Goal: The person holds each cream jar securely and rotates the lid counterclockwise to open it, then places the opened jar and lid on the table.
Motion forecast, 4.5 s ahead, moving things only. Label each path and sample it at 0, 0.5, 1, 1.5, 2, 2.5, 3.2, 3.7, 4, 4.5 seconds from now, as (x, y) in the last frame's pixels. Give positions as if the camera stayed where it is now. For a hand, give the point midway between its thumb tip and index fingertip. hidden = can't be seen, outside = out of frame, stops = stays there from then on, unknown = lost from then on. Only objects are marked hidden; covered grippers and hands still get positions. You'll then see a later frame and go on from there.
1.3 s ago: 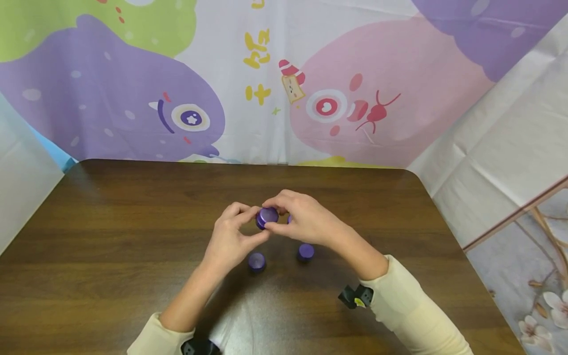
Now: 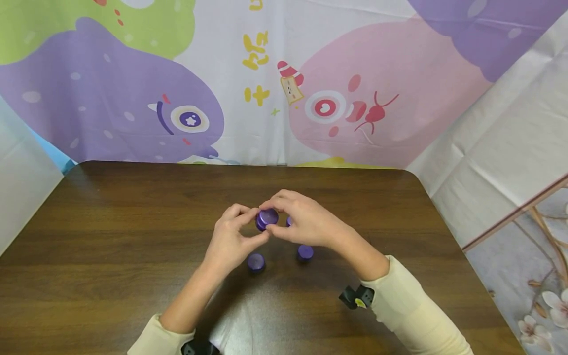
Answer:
purple cream jar: (264, 224) (265, 224) (264, 224) (266, 225) (265, 224) (265, 224) (265, 225) (263, 223) (258, 222) (252, 224)
left hand: (265, 221) (265, 221) (265, 221) (266, 221) (266, 221) (265, 221) (265, 223) (263, 224) (259, 223) (252, 224)

